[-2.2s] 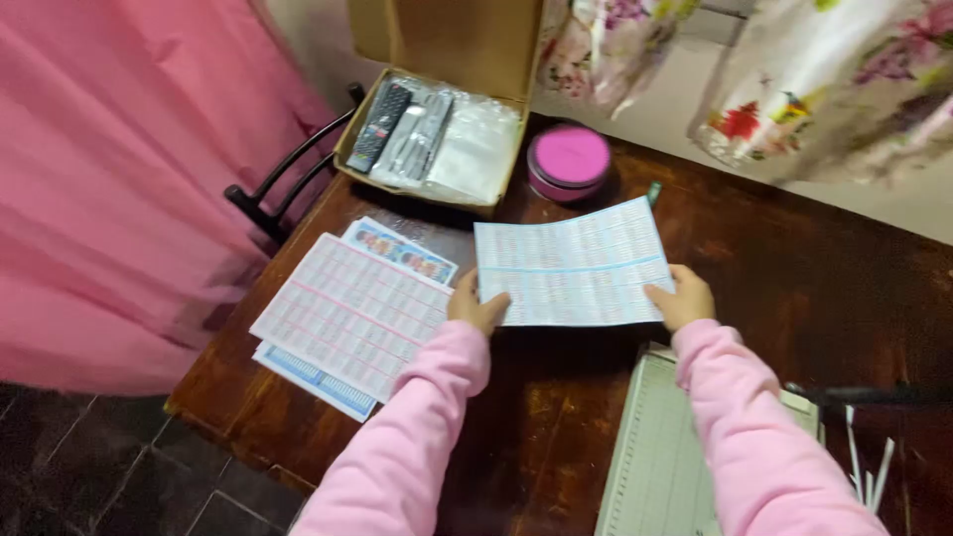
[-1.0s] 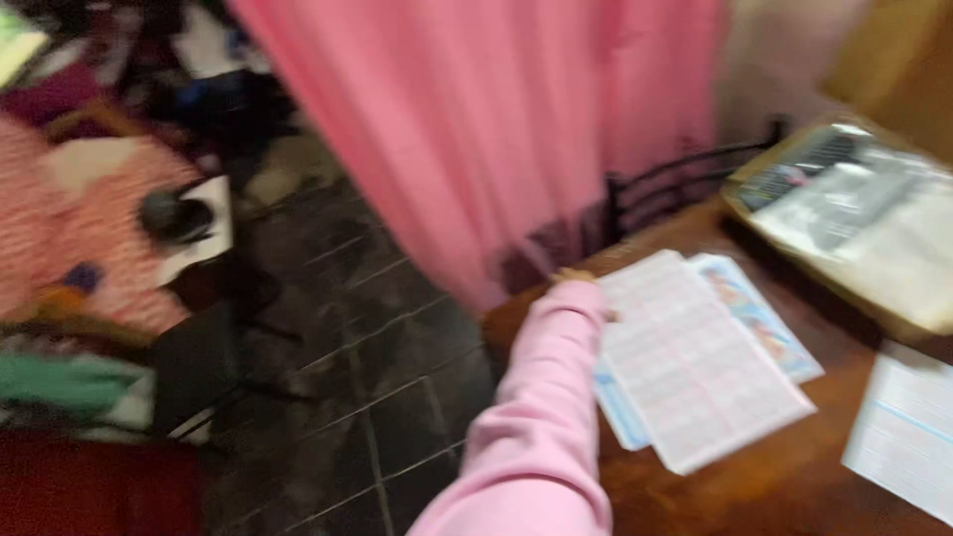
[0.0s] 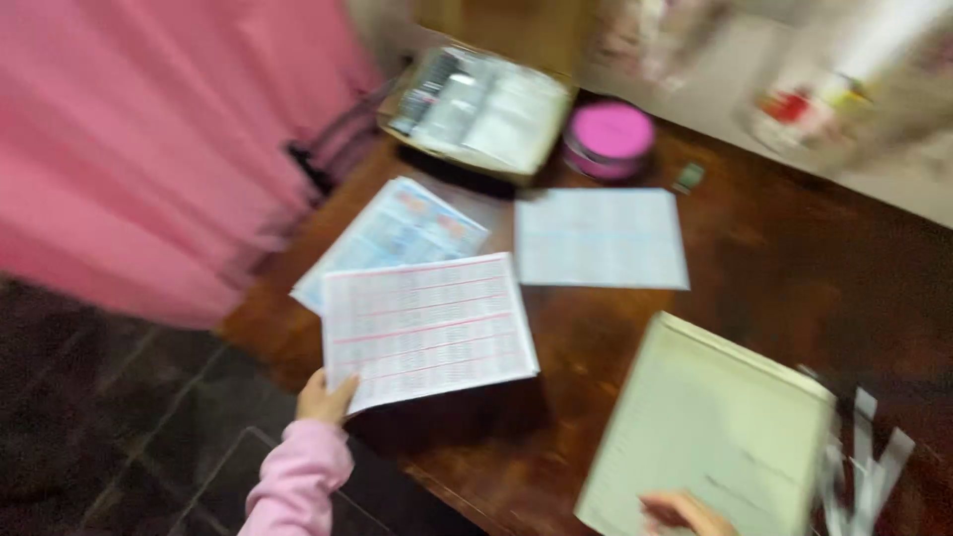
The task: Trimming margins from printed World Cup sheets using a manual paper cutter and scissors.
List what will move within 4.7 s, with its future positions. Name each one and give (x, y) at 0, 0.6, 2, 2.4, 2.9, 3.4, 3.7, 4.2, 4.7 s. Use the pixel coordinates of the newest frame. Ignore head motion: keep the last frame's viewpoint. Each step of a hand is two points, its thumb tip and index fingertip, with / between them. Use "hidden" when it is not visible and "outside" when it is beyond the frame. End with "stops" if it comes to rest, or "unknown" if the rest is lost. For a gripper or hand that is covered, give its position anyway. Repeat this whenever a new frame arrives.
stack of pink printed sheets: (427, 328) (433, 352) (446, 354) (443, 351) (384, 344) (389, 349) (392, 346) stops
left hand: (356, 377)/(344, 370) (352, 402)/(339, 383) (387, 378)/(355, 364) (378, 380)/(369, 368) (328, 386)/(315, 381) (316, 399)/(303, 384) (316, 397)/(303, 381) (324, 396)/(304, 381) (320, 409)/(299, 393)

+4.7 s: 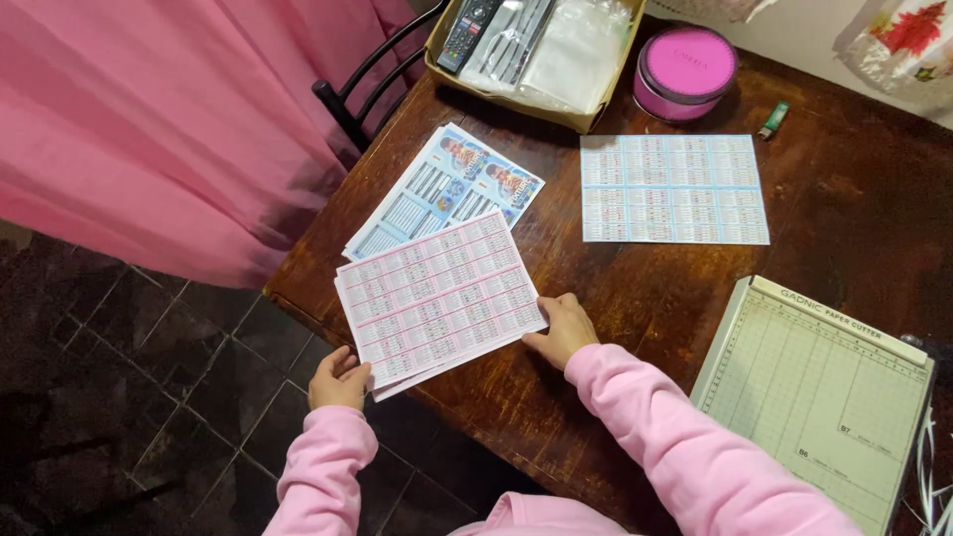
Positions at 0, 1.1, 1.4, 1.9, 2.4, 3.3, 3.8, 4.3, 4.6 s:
left hand: (367, 366)/(345, 349) (364, 388)/(351, 372) (363, 387)/(350, 373) (357, 386)/(341, 372) (358, 380)/(343, 368) (362, 364)/(360, 359) (364, 367)/(355, 358) (373, 339)/(367, 335) (378, 341)/(370, 323)
right hand: (526, 338)/(541, 299) (527, 335)/(542, 295) (525, 336)/(541, 295) (524, 337)/(540, 296) (524, 337)/(540, 297) (524, 335)/(538, 296) (524, 337)/(538, 297) (524, 339)/(538, 300) (554, 320)/(570, 284)

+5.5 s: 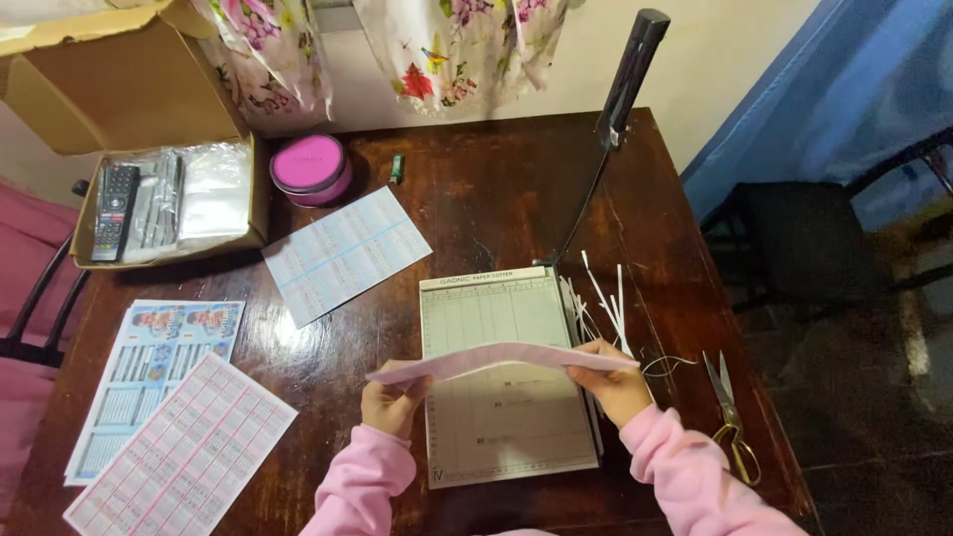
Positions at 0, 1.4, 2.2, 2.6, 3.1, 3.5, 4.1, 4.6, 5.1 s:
stack of pink printed sheets: (502, 356) (486, 390) (477, 361) (481, 362) (483, 364) (486, 356) stops
left hand: (427, 378)/(422, 370) (407, 391)/(405, 380) (414, 387)/(401, 366) (413, 390)/(392, 371) (415, 392)/(385, 350) (525, 392)/(525, 336) (549, 388)/(561, 317) (557, 395)/(557, 320) (562, 398)/(560, 318)
right hand: (568, 367)/(571, 362) (575, 364)/(573, 354) (561, 337)/(565, 321) (557, 327)/(558, 312) (560, 330)/(560, 313) (561, 329)/(561, 312) (560, 328)/(560, 312) (560, 328)/(561, 312) (581, 396)/(578, 378)

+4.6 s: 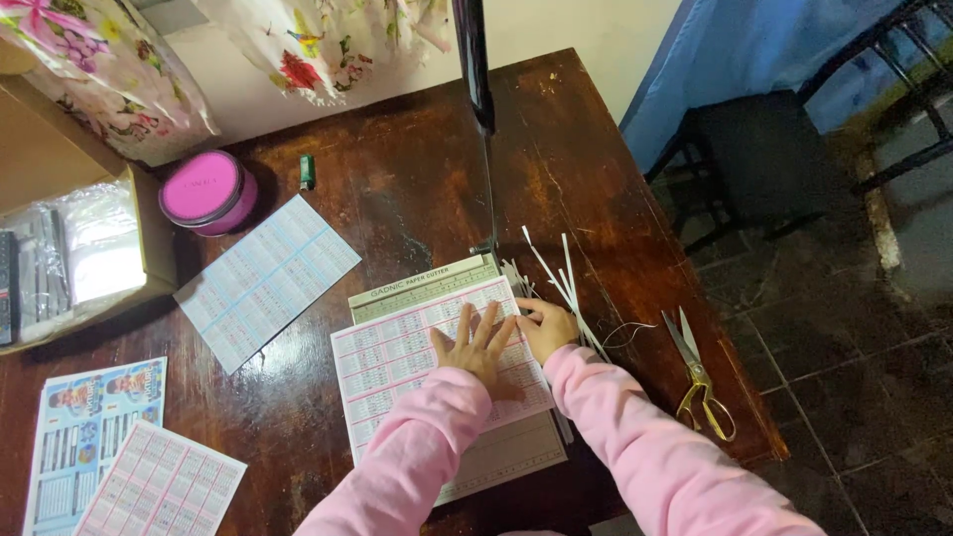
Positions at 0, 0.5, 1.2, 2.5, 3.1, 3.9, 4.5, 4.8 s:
stack of pink printed sheets: (441, 369) (435, 365) (435, 369) (440, 374) (441, 382) (430, 373) (422, 372) (416, 372)
paper cutter blade arm with black handle: (485, 127) (485, 127) (485, 127) (485, 127) (427, 156) (504, 392) (521, 393) (524, 394)
left hand: (520, 400)/(511, 316) (524, 406)/(512, 315) (523, 406)/(514, 316) (519, 407)/(508, 319) (495, 372)/(503, 303) (476, 364)/(494, 305) (481, 373)/(491, 307) (499, 402)/(482, 302)
right hand: (519, 319)/(518, 301) (550, 390)/(545, 370) (552, 392)/(548, 375) (510, 281)/(515, 283) outside (595, 511)/(579, 415) (577, 529)/(586, 432) (574, 527)/(585, 435)

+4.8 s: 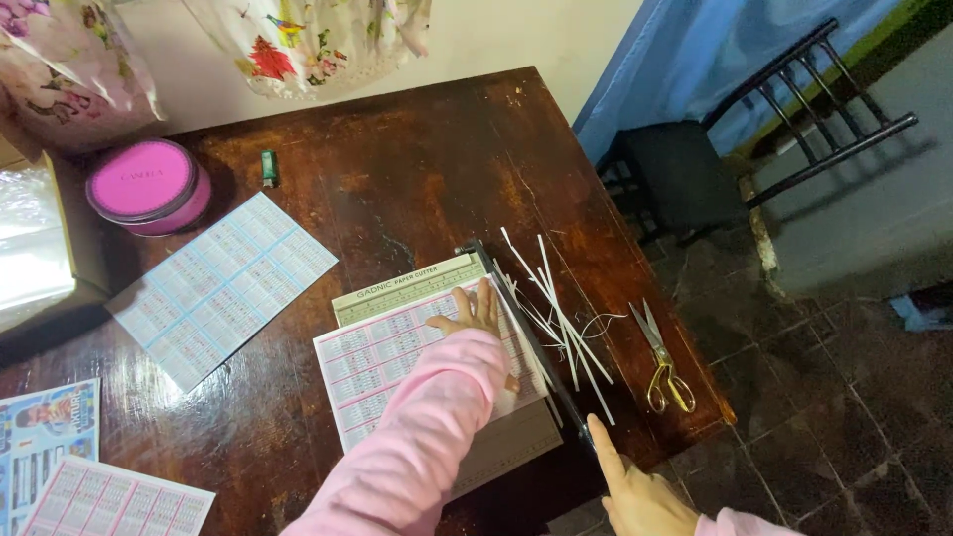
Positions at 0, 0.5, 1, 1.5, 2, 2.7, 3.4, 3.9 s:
left hand: (516, 390)/(489, 294) (522, 391)/(489, 293) (524, 370)/(487, 292) (520, 373)/(492, 288) (523, 373)/(493, 288) (520, 374)/(494, 289) (499, 356)/(493, 288) (510, 371)/(492, 286)
right hand: (603, 501)/(605, 413) (594, 506)/(595, 422) (594, 502)/(595, 422) (594, 503)/(595, 423) (589, 500)/(592, 428) (594, 498)/(603, 413) (584, 501)/(594, 423) (582, 504)/(589, 428)

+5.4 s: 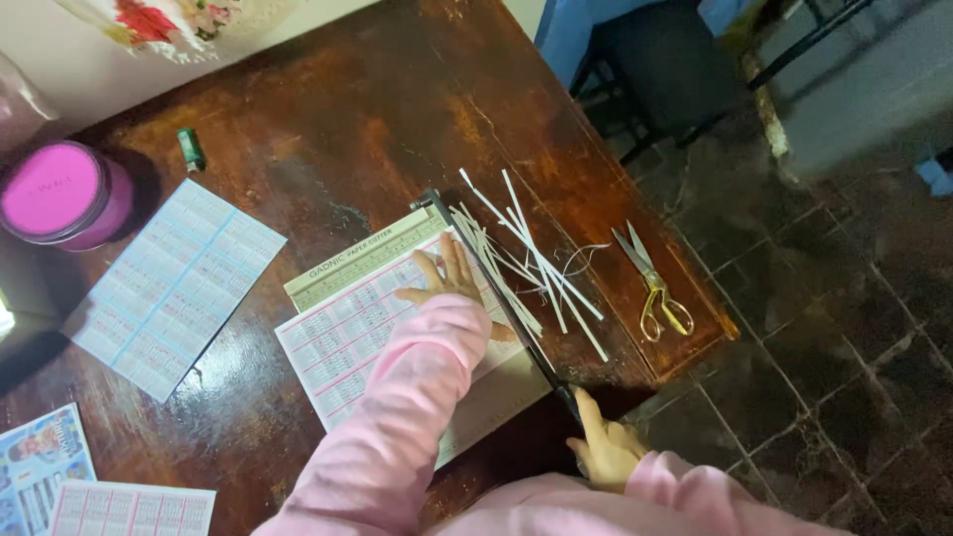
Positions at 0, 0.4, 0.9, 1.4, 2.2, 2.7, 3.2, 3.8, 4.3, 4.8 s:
stack of pink printed sheets: (396, 338) (399, 343) (399, 350) (397, 355) (467, 267) (446, 282) (419, 302) (410, 335) (410, 342) (402, 349)
paper cutter blade arm with black handle: (529, 341) (540, 356) (466, 110) (391, 63) stops
gold-handled scissors: (654, 283) (654, 283) (654, 283) (654, 283) hidden hidden (610, 398) (644, 415) stops
left hand: (469, 316)/(457, 249) (494, 326)/(453, 249) (330, 385)/(253, 369) (331, 409)/(323, 387) (461, 338)/(453, 310) (378, 302)/(371, 288) (341, 396)/(319, 357) (337, 428)/(308, 386) (331, 452)/(302, 408) (325, 463)/(287, 426)
right hand: (574, 444)/(583, 384) (606, 458)/(584, 372) (444, 102)/outside (604, 248)/(618, 224) unknown

